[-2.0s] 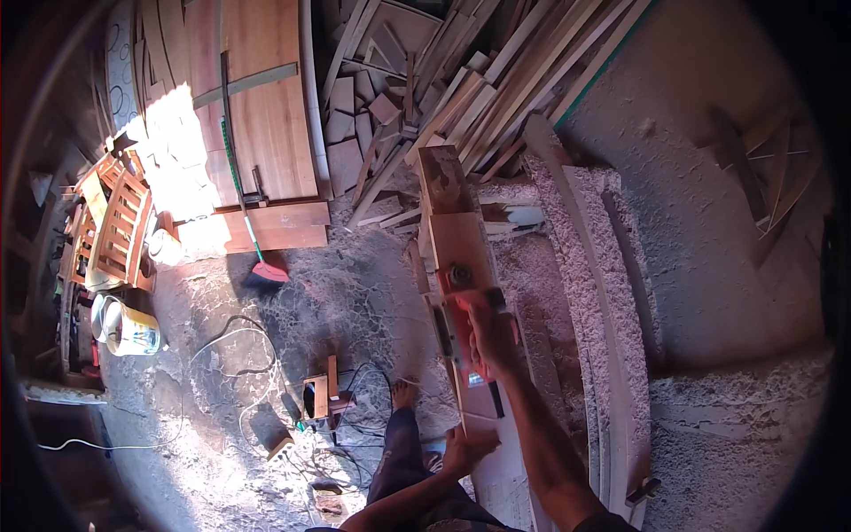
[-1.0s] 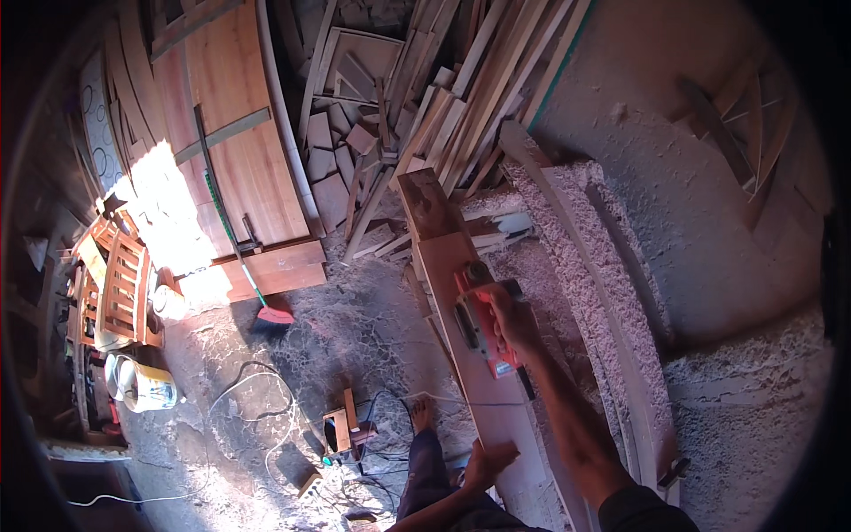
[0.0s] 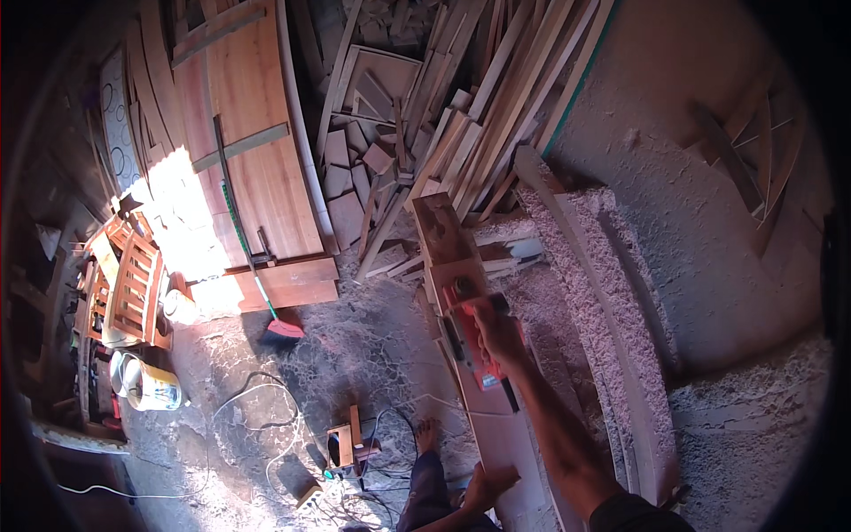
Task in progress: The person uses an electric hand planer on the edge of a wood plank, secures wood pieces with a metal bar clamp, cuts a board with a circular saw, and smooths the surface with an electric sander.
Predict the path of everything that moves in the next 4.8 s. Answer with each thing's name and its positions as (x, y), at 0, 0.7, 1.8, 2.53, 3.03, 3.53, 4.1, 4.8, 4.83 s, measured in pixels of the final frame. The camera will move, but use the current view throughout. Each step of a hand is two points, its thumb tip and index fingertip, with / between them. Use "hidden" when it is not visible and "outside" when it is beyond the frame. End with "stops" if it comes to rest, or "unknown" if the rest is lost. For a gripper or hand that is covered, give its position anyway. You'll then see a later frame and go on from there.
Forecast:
red electric hand planer: (473, 330) (461, 266) outside outside outside outside outside (515, 527) (516, 528)
long pale wood plank: (487, 396) (484, 359) (528, 447) (531, 420) (531, 427) (521, 430) (501, 406) stops
left hand: (511, 481)/(509, 465) (518, 483)/(511, 473) (489, 462)/(521, 445) (481, 429)/(502, 417) (479, 439)/(500, 425) (486, 440)/(501, 429) (497, 447)/(490, 431) (513, 507)/(464, 480) (514, 507)/(465, 481)
right hand: (478, 307)/(477, 334) (454, 228)/(452, 248) outside outside outside outside outside outside/(526, 527) outside/(527, 526)

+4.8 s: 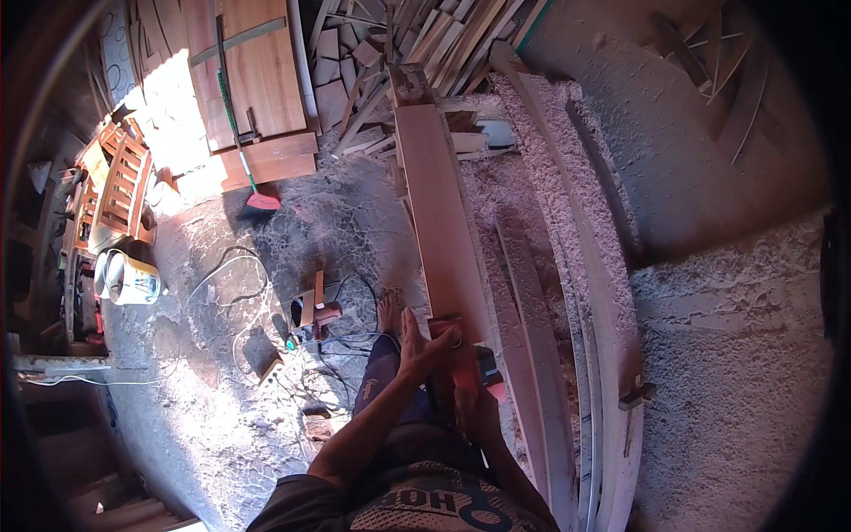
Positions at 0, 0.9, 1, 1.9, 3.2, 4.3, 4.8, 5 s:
red electric hand planer: (459, 366) (454, 318) (452, 309) (434, 219) (401, 115) (487, 368) (479, 356) (479, 341)
left hand: (454, 334)/(407, 309) (448, 274)/(395, 256) (447, 264)/(394, 248) (424, 349)/(430, 362) (459, 343)/(441, 343) (477, 335)/(442, 300) (469, 322)/(421, 293) (461, 306)/(422, 283)
right hand: (458, 389)/(472, 369) (455, 324)/(456, 337) (453, 314)/(455, 328) (430, 196)/(429, 220) (396, 81)/(394, 98) (493, 384)/(489, 390) (481, 373)/(481, 377) (474, 363)/(488, 350)

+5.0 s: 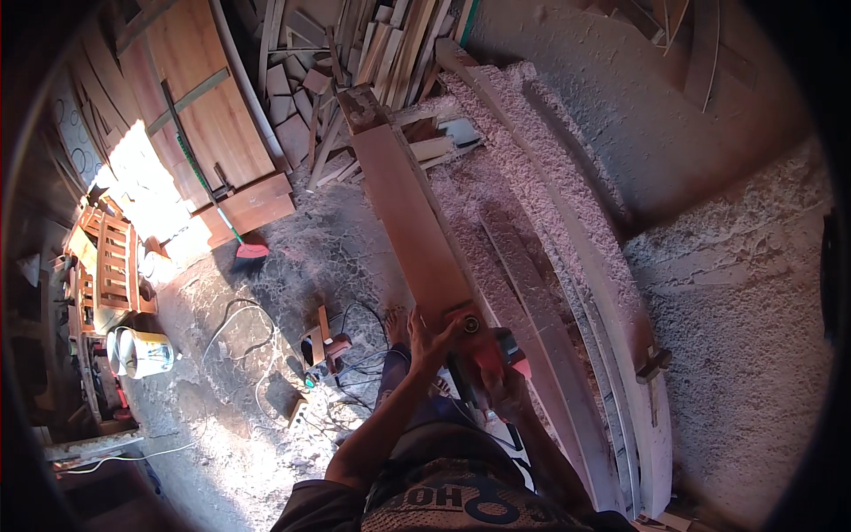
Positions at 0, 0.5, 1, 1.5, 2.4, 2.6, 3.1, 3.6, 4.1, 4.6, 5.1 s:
red electric hand planer: (481, 352) (462, 309) (426, 241) (400, 177) (386, 121) (397, 150) (525, 384) (531, 402) (525, 417) (529, 426) (503, 436)
long pale wood plank: (418, 239) (418, 239) (418, 239) (418, 239) (407, 221) (409, 236) (408, 236) (413, 249) (410, 247) (406, 261) (357, 374)
left hand: (457, 322)/(416, 306) (462, 405)/(466, 396) (425, 342)/(407, 331) (449, 334)/(423, 316) (447, 340)/(431, 319) (429, 339)/(428, 337) (420, 312)/(409, 306) (414, 321)/(432, 316) (423, 321)/(439, 307) (406, 324)/(435, 328) (364, 418)/(395, 413)
right hand: (480, 377)/(491, 360) (461, 307)/(465, 298) (425, 221)/(425, 239) (394, 150)/(393, 171) (375, 93)/(372, 108) (403, 140)/(400, 157) (531, 361)/(518, 380) (539, 385)/(525, 399) (540, 404)/(528, 412) (542, 416)/(530, 421) (499, 418)/(494, 419)

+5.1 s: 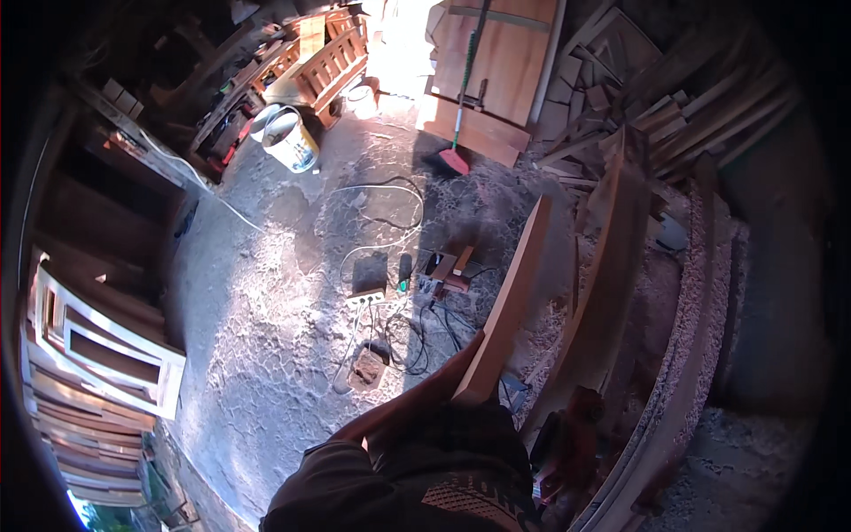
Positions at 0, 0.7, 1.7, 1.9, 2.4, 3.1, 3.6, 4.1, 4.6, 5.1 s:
red electric hand planer: (572, 439) (459, 373) (370, 365) (370, 365) (371, 365) (371, 365) (371, 365) (371, 365) hidden hidden
long pale wood plank: (509, 303) (343, 395) (297, 368) (300, 370) (296, 357) stops
left hand: (477, 337)/(498, 358) (338, 413)/(350, 419) (296, 395)/(294, 393) (296, 399)/(300, 400) (303, 407)/(307, 406) (308, 428)/(312, 427) (366, 398)/(368, 402) (401, 314)/(404, 318) (413, 216)/(415, 221) unknown
right hand: (580, 423)/(567, 425) (450, 392)/(458, 390) (361, 377)/(369, 371) (361, 379)/(373, 371) (383, 398)/(398, 394) (388, 383)/(396, 380) (526, 357)/(534, 353) (535, 267)/(538, 265) (505, 112)/(509, 122) (474, 69)/(474, 74)

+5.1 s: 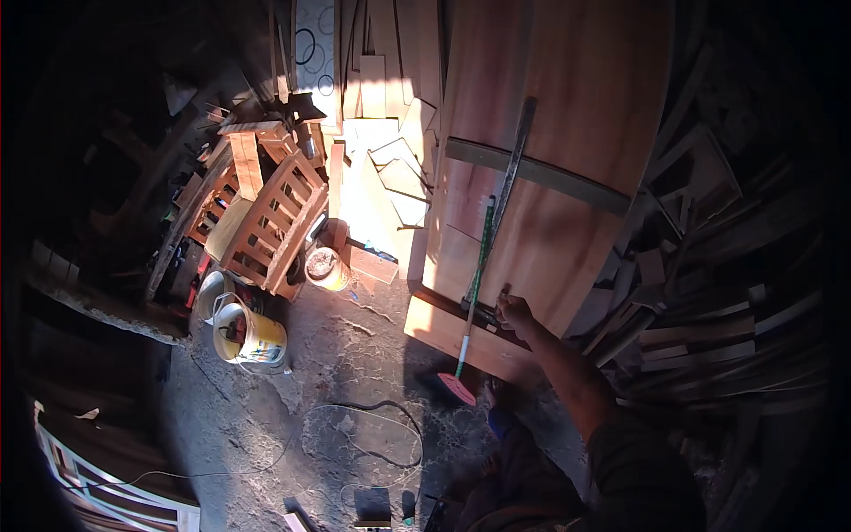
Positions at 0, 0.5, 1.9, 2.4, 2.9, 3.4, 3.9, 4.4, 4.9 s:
red broom with green handle: (469, 326) (472, 317) (385, 275) stops
long metal bar clamp: (503, 199) (503, 199) (503, 199) (476, 214) (473, 213) (477, 216) (480, 212) (482, 221) (499, 225)
right hand: (495, 299)/(494, 309) (468, 257)/(477, 261) (501, 291)/(502, 292) (496, 295)/(492, 304) (489, 293)/(492, 299) (495, 296)/(495, 295) (494, 300)/(493, 297) (496, 304)/(494, 301) (499, 300)/(501, 297)

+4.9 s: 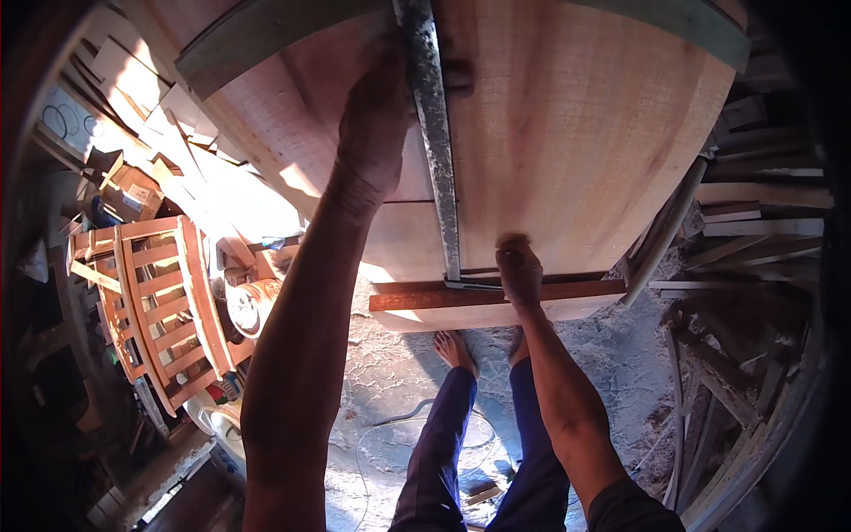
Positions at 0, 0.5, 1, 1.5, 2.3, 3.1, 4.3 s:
long metal bar clamp: (435, 133) (471, 126) (504, 167) (467, 281) (536, 444) (316, 185) (366, 342)
short reddish wood board: (495, 306) (451, 304) hidden hidden (467, 326) (529, 322) (524, 316)
large wood panel with cross battens: (459, 86) (459, 86) (485, 80) (497, 94) (460, 58) stops
left hand: (386, 47)/(435, 55) (291, 116)/(203, 106) (288, 144)/(222, 113) (299, 149)/(275, 129) (260, 228)/(253, 170) (246, 68)/(312, 139) (78, 467)/(226, 408)
right hand: (501, 253)/(501, 247) (429, 92)/(442, 120) (516, 93)/(491, 127) (501, 281)/(461, 268) (462, 450)/(473, 382) (482, 294)/(509, 278) (487, 310)/(487, 310)

